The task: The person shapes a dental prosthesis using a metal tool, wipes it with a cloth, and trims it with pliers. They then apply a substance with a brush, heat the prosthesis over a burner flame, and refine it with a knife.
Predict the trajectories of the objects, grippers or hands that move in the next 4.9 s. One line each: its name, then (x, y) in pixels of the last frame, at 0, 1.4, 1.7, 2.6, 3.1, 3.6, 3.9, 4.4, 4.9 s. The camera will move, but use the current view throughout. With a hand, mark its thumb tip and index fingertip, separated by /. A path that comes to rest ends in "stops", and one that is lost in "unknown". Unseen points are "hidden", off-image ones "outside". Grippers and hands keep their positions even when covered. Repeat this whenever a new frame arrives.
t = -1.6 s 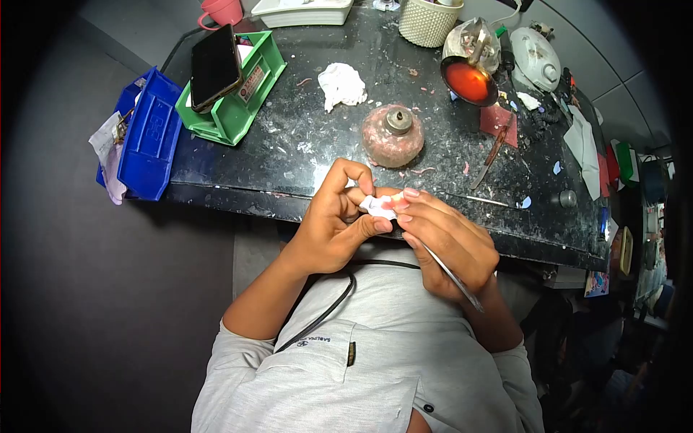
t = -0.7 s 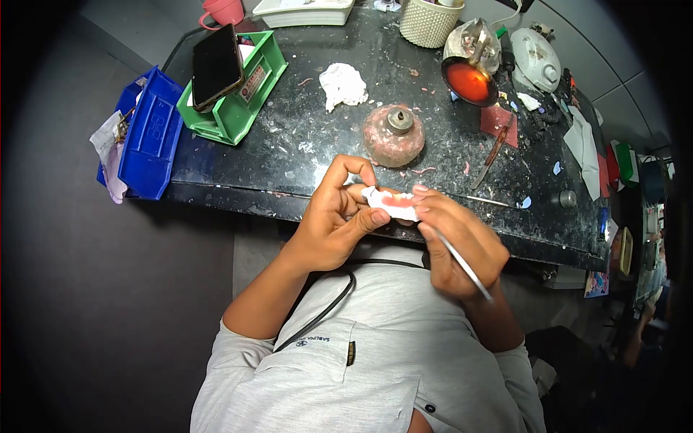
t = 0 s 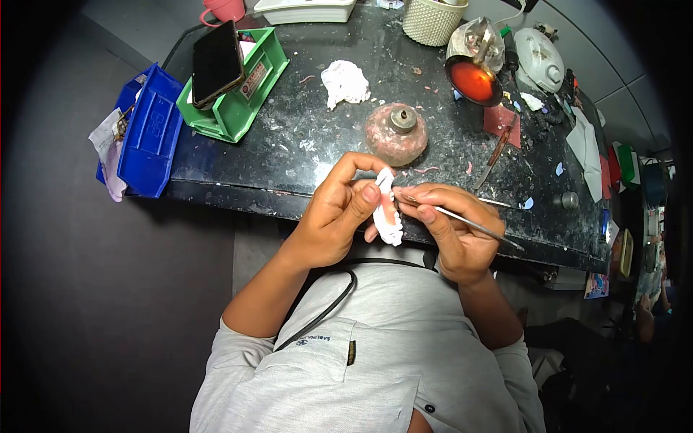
white dental cast with pink wax and teeth: (387, 209) (388, 210) (388, 210) (384, 209) (384, 208) (403, 199) (399, 194) (398, 198) (391, 205)
slim metal wax carving tool: (463, 220) (462, 221) (463, 222) (461, 216) (458, 248) (472, 246) (455, 259) (449, 267) (450, 272)
left hand: (375, 185)/(390, 172) (379, 188)/(390, 174) (377, 186)/(390, 172) (373, 185)/(391, 174) (375, 179)/(394, 173) (385, 195)/(376, 170) (385, 200)/(368, 175) (388, 213)/(370, 185) (387, 217)/(374, 182)
right hand: (422, 206)/(420, 196) (422, 209)/(416, 198) (418, 210)/(415, 202) (414, 214)/(411, 205) (421, 206)/(420, 187) (439, 206)/(438, 191) (416, 218)/(428, 206) (409, 232)/(418, 224) (408, 231)/(418, 225)

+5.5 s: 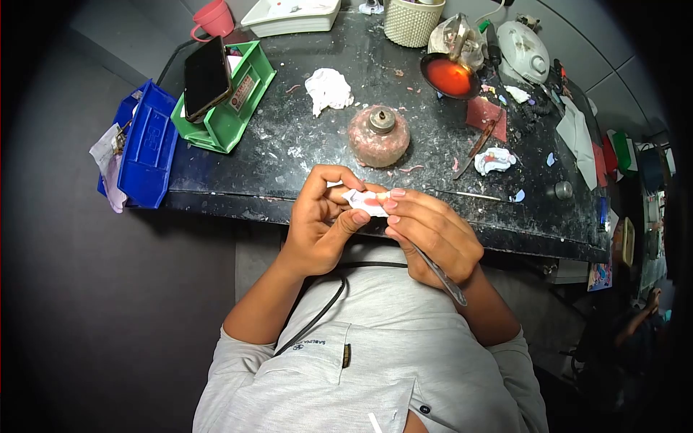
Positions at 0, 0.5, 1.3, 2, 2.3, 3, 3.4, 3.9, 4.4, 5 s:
white dental cast with pink wax and teeth: (371, 202) (373, 203) (380, 207) (358, 223) (356, 224) (361, 219) (380, 202) (377, 203) (376, 205) (382, 199)
slim metal wax carving tool: (432, 265) (434, 264) (449, 255) (436, 256) (435, 263) (444, 249) (460, 255) (437, 275) (443, 273) (495, 232)
left hand: (369, 214)/(356, 184) (367, 212)/(355, 183) (366, 209)/(362, 183) (347, 197)/(373, 189) (349, 196)/(375, 190) (349, 191)/(376, 184) (360, 199)/(360, 174) (376, 224)/(358, 201) (378, 225)/(362, 203) (374, 219)/(364, 203)
right hand: (388, 228)/(394, 218) (390, 227)/(396, 217) (405, 223)/(413, 210) (386, 243)/(389, 230) (382, 243)/(385, 232) (401, 228)/(405, 213) (412, 219)/(420, 206) (388, 232)/(394, 220) (396, 226)/(401, 214) (461, 192)/(467, 176)

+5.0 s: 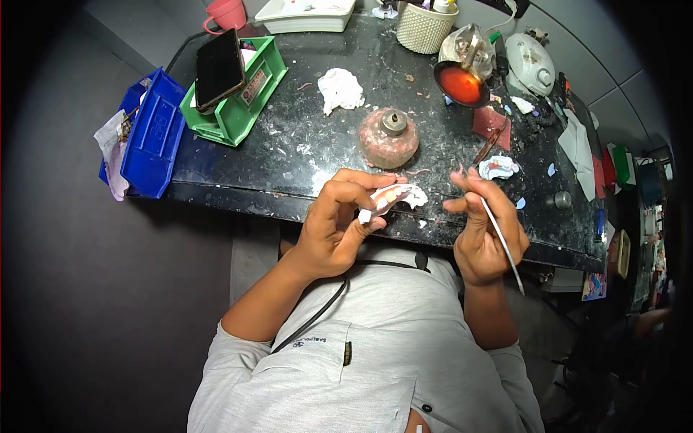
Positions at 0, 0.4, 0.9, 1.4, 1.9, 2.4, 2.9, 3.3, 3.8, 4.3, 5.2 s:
white dental cast with pink wax and teeth: (392, 199) (390, 201) (385, 203) (383, 202) (385, 202) (384, 201) (387, 204) (373, 209) (375, 211) (374, 211) (379, 204)
slim metal wax carving tool: (499, 236) (451, 270) (446, 275) (444, 278) (446, 275) (448, 271) (458, 255) (452, 227) (449, 223) (447, 225) (447, 251)
left hand: (383, 219)/(374, 202) (381, 221)/(366, 198) (381, 220)/(366, 195) (379, 218)/(368, 191) (379, 218)/(368, 190) (376, 213)/(367, 181) (371, 201)/(369, 175) (365, 183)/(384, 174) (367, 184)/(388, 174) (367, 183)/(388, 174) (362, 178)/(381, 168)
right hand: (469, 196)/(474, 181) (406, 233)/(416, 211) (396, 234)/(404, 217) (396, 231)/(403, 215) (398, 230)/(405, 214) (402, 227)/(408, 213) (414, 221)/(421, 207) (407, 217)/(405, 207) (406, 218)/(402, 208) (405, 220)/(402, 210) (398, 231)/(390, 214)

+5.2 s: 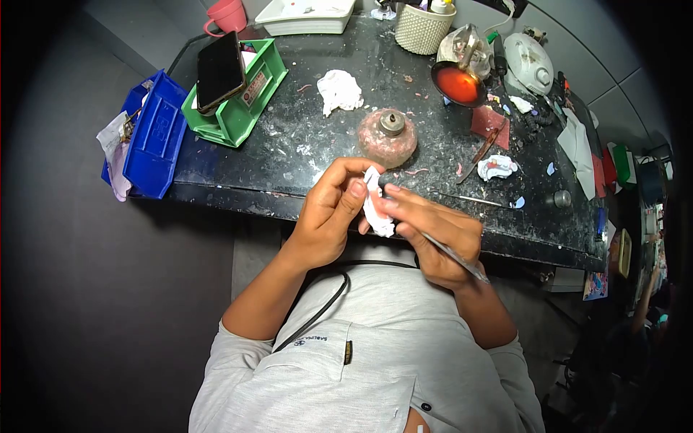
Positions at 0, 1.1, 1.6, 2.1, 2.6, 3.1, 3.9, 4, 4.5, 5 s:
white dental cast with pink wax and teeth: (377, 204) (381, 198) (383, 198) (363, 214) (365, 216) (366, 215) (385, 197) (385, 197) (390, 196) (391, 196)
slim metal wax carving tool: (445, 249) (439, 259) (438, 258) (444, 236) (441, 236) (441, 228) (452, 254) (452, 254) (465, 243) (455, 254)
left hand: (360, 177)/(379, 168) (366, 197)/(359, 173) (369, 197)/(362, 174) (362, 182)/(389, 185) (366, 182)/(390, 188) (365, 181)/(392, 189) (371, 202)/(360, 175) (371, 202)/(360, 176) (371, 205)/(361, 181) (380, 216)/(364, 196)
right hand: (396, 230)/(388, 213) (404, 219)/(407, 210) (409, 215)/(410, 208) (401, 234)/(398, 222) (396, 235)/(393, 225) (402, 231)/(399, 225) (408, 220)/(410, 206) (409, 220)/(410, 206) (426, 208)/(427, 197) (412, 220)/(413, 207)

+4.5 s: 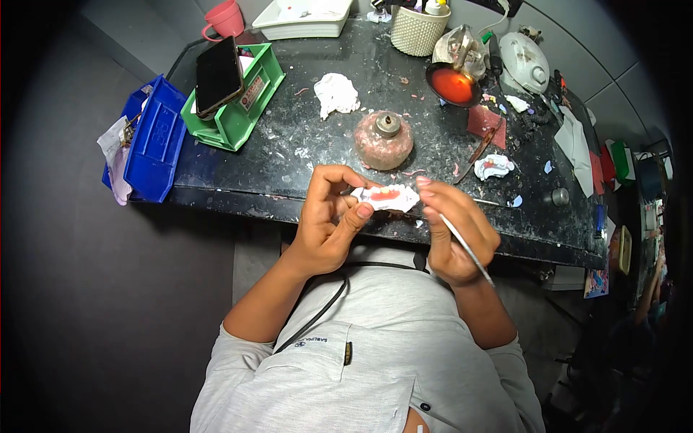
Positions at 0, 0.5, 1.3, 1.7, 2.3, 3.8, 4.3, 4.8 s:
white dental cast with pink wax and teeth: (387, 197) (388, 196) (389, 197) (388, 195) (361, 211) (366, 214) (372, 211) (383, 198)
slim metal wax carving tool: (461, 241) (452, 252) (454, 250) (471, 237) (430, 253) (438, 248) (488, 215) (481, 200)
left hand: (369, 206)/(358, 182) (377, 217)/(361, 197) (381, 225)/(366, 200) (382, 219)/(368, 197) (359, 183)/(384, 176) (363, 184)/(388, 180) (367, 182)/(388, 172) (372, 191)/(382, 163)
right hand: (422, 208)/(423, 197) (408, 219)/(410, 207) (411, 216)/(410, 205) (422, 214)/(424, 199) (395, 237)/(391, 220) (393, 239)/(388, 231) (449, 209)/(442, 199) (453, 192)/(448, 192)

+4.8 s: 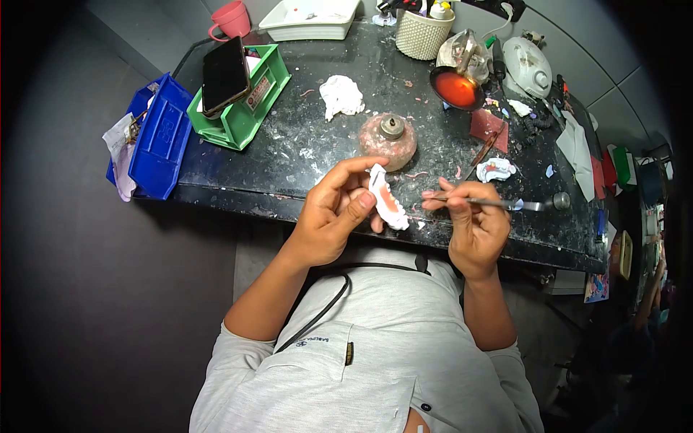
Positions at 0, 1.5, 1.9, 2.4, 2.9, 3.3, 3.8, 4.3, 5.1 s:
white dental cast with pink wax and teeth: (387, 199) (390, 200) (391, 200) (390, 200) (390, 201) (392, 198) (392, 199) (391, 200) (378, 214)
slim metal wax carving tool: (483, 202) (458, 233) (458, 233) (460, 233) (461, 233) (463, 225) (464, 225) (462, 223) (446, 259)
left hand: (375, 192)/(386, 164) (381, 207)/(375, 176) (378, 203)/(380, 174) (378, 203)/(381, 174) (379, 200)/(385, 171) (380, 201)/(380, 170) (380, 204)/(380, 174) (380, 204)/(380, 173) (372, 197)/(391, 180)
right hand: (455, 194)/(450, 194) (421, 219)/(420, 213) (420, 220)/(418, 214) unknown

